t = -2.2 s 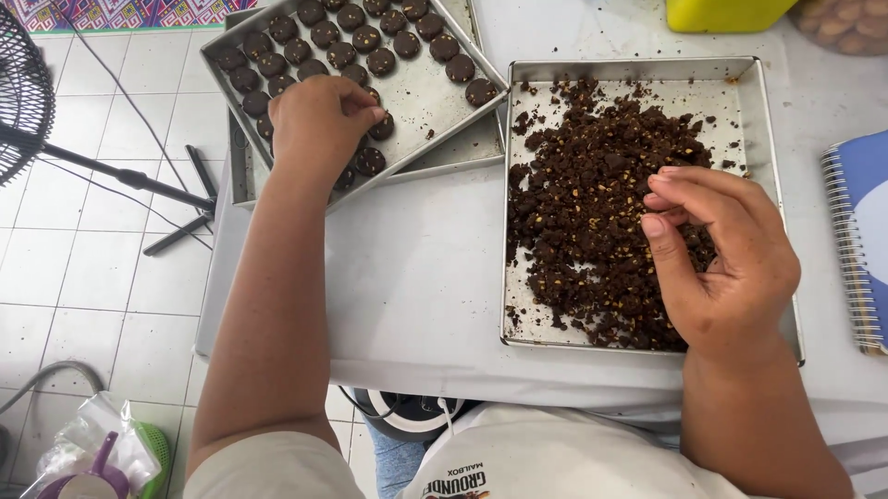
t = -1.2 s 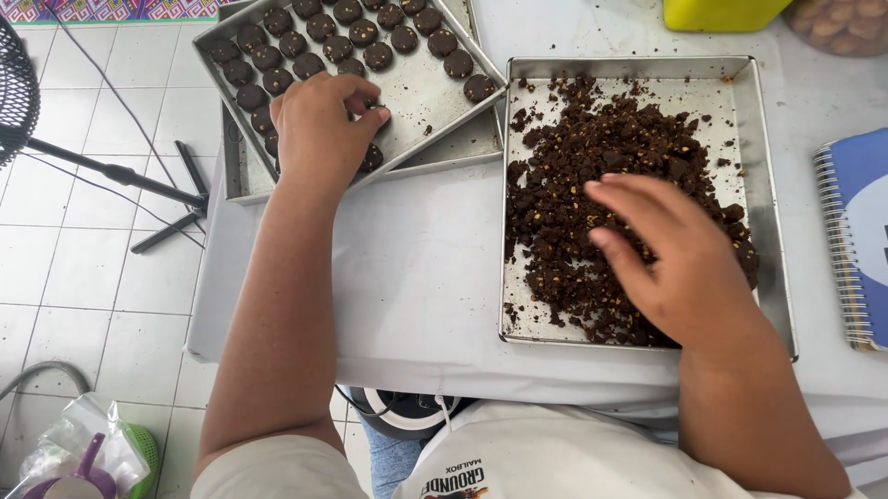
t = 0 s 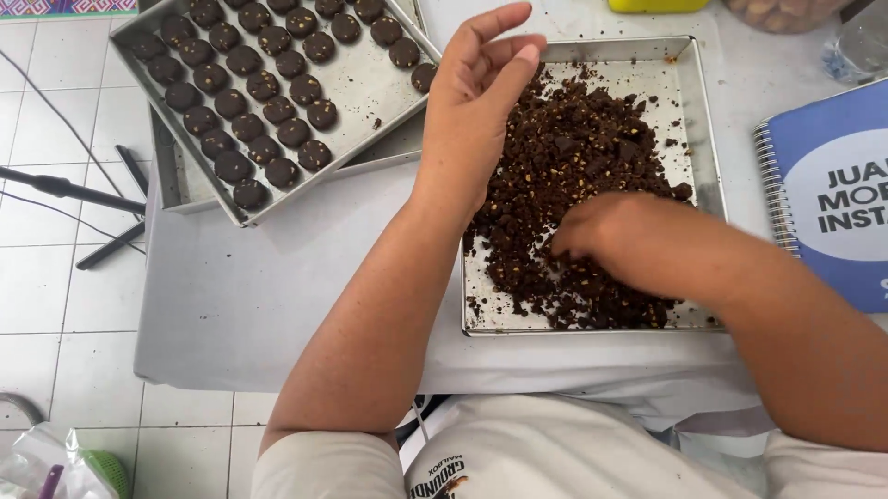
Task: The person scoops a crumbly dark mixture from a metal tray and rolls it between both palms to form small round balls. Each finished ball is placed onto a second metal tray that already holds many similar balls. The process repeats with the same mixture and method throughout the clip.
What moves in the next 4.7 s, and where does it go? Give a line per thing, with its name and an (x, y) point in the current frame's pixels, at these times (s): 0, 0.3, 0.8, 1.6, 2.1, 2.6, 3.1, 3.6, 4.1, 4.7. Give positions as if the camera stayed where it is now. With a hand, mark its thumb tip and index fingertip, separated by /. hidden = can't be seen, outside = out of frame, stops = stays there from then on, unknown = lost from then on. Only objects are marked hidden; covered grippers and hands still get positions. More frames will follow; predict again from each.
left hand: (532, 54)/(528, 16) (541, 85)/(548, 57) (540, 84)/(552, 68) (549, 88)/(560, 73) (546, 88)/(559, 75) (547, 89)/(560, 75) (546, 90)/(559, 77) (551, 93)/(563, 80) (550, 96)/(565, 82) (525, 78)/(587, 93)
right hand: (614, 261)/(554, 255) (593, 174)/(533, 121) (590, 237)/(554, 205) (577, 190)/(549, 138) (599, 246)/(563, 237) (574, 172)/(544, 117) (586, 220)/(560, 202) (604, 188)/(576, 144) (609, 225)/(583, 215) (590, 118)/(550, 97)

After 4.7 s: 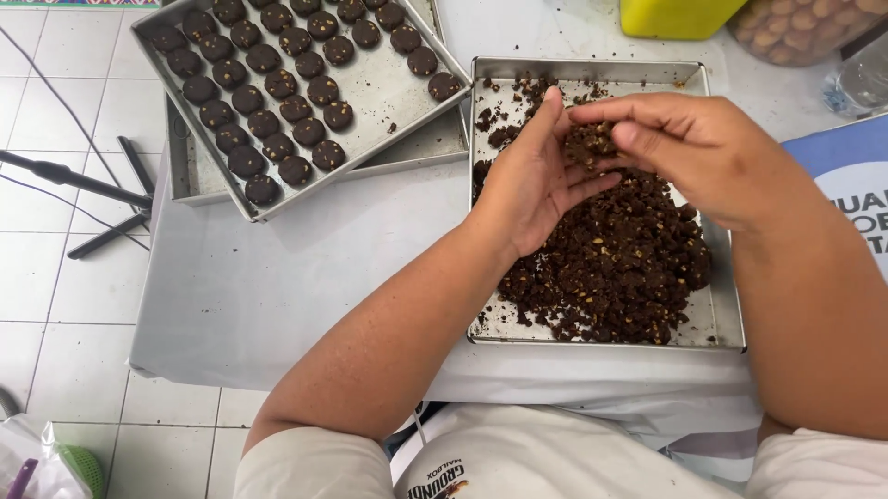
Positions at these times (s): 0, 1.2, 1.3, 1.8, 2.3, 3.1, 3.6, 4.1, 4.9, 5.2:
lump of chocolate nut dough: (590, 141) (633, 127) (633, 131) (628, 129) (620, 132) (621, 131) (643, 112) (624, 124) (610, 115) (626, 129)
left hand: (554, 91)/(611, 110) (609, 129)/(617, 108) (611, 131)/(613, 114) (610, 132)/(612, 112) (620, 151)/(618, 117) (613, 135)/(619, 123) (598, 126)/(605, 127) (606, 123)/(609, 104) (596, 110)/(606, 93) (608, 122)/(615, 101)
right hand: (616, 134)/(576, 112) (618, 142)/(623, 91) (619, 143)/(620, 99) (634, 146)/(625, 96) (633, 128)/(633, 107) (623, 137)/(629, 115) (635, 135)/(645, 77) (608, 146)/(631, 99) (685, 105)/(657, 107) (606, 145)/(633, 106)

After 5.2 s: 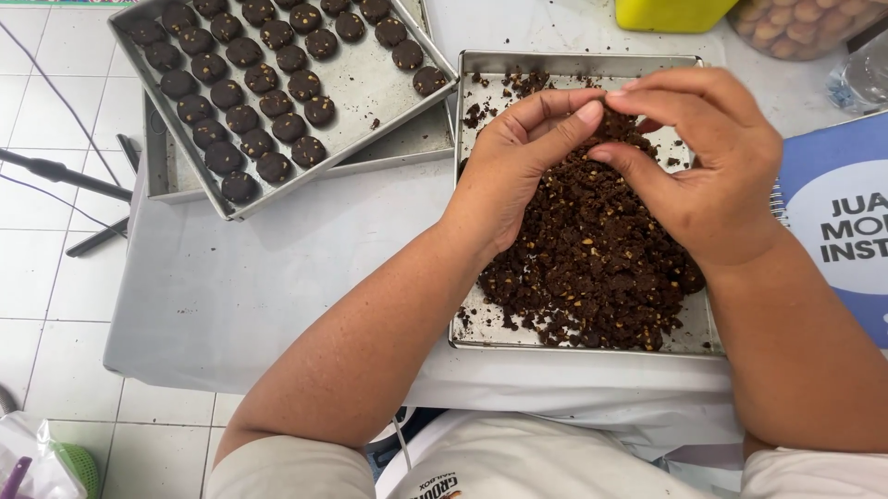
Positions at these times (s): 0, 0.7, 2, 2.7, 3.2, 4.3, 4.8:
lump of chocolate nut dough: (610, 125) (603, 116) (576, 162) hidden hidden hidden hidden
left hand: (592, 116)/(601, 95) (590, 113)/(602, 90) (476, 65)/(564, 43) (495, 87)/(599, 72) (493, 85)/(594, 67) (485, 77)/(593, 56) (428, 55)/(541, 12)
right hand: (590, 141)/(618, 99) (650, 92)/(651, 92) (584, 170)/(566, 142) (564, 201)/(535, 186) (560, 203)/(532, 194) (563, 193)/(518, 165) (544, 251)/(510, 184)

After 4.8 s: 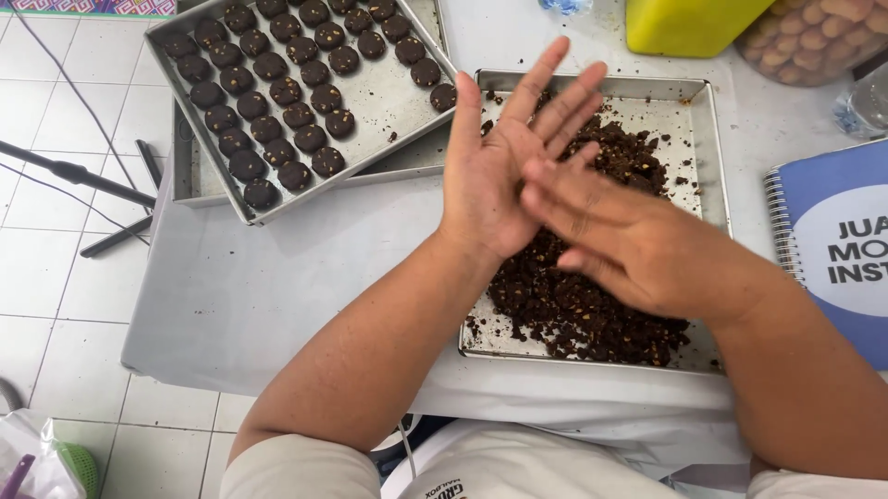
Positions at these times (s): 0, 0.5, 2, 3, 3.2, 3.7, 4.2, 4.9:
left hand: (453, 78)/(561, 40) (485, 86)/(585, 61) (498, 84)/(596, 67) (452, 65)/(549, 33) (508, 84)/(609, 74) (460, 68)/(559, 36) (529, 96)/(638, 90) (527, 99)/(632, 90)
right hand: (559, 266)/(529, 201) (544, 283)/(509, 211) (540, 287)/(515, 202) (551, 287)/(513, 212) (549, 249)/(539, 158) (556, 267)/(536, 174) (577, 224)/(547, 212) (571, 233)/(549, 218)

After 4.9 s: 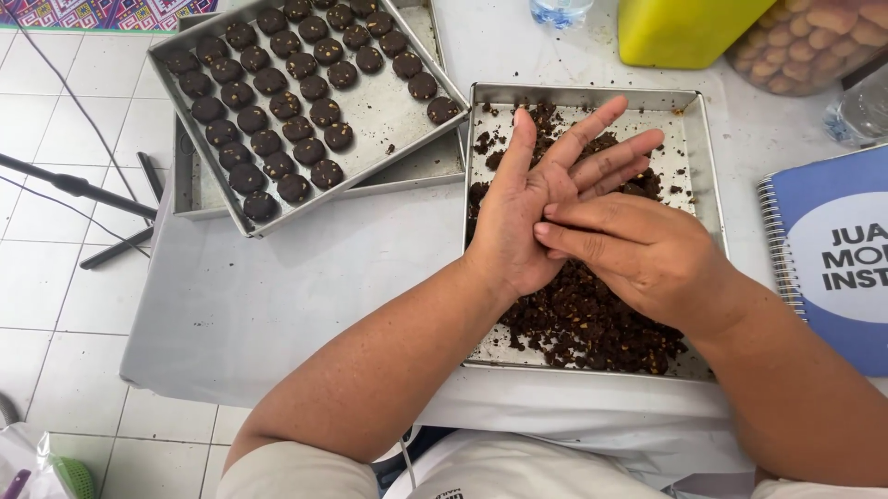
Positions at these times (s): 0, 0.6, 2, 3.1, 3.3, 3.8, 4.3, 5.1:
left hand: (521, 114)/(624, 104) (514, 111)/(613, 100) (495, 102)/(592, 88) (469, 86)/(563, 60) (496, 91)/(594, 78) (456, 81)/(556, 51) (491, 95)/(593, 76) (483, 90)/(586, 69)
right hand: (567, 243)/(544, 230) (564, 238)/(540, 226) (558, 239)/(534, 223) (547, 296)/(508, 231) (554, 251)/(545, 162) (546, 283)/(518, 206) (534, 278)/(513, 199) (549, 247)/(519, 187)

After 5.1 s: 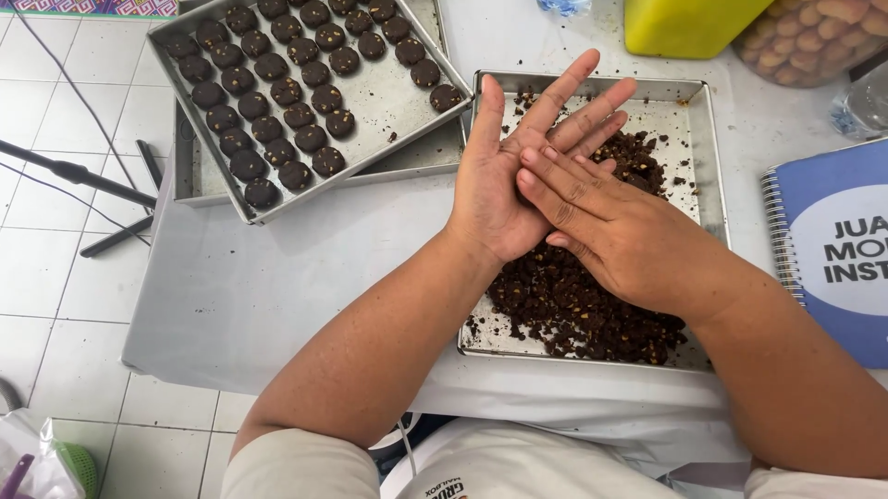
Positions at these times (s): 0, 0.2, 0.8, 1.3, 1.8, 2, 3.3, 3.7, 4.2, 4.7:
lump of chocolate nut dough: hidden hidden (528, 192) (530, 192) (544, 194) (562, 217) (545, 181) (541, 180) (535, 184) (533, 183)
left hand: (487, 77)/(593, 57) (489, 78)/(598, 62) (479, 74)/(597, 51) (476, 77)/(595, 46) (488, 81)/(612, 52) (506, 85)/(618, 63) (487, 78)/(608, 54) (484, 78)/(604, 51) (478, 75)/(605, 43) (471, 78)/(604, 42)
right hand: (552, 238)/(522, 177) (556, 238)/(522, 179) (555, 236)/(527, 176) (555, 235)/(530, 169) (570, 219)/(553, 151) (564, 216)/(566, 199) (550, 236)/(529, 183) (568, 233)/(533, 179) (568, 227)/(537, 169) (567, 224)/(539, 162)

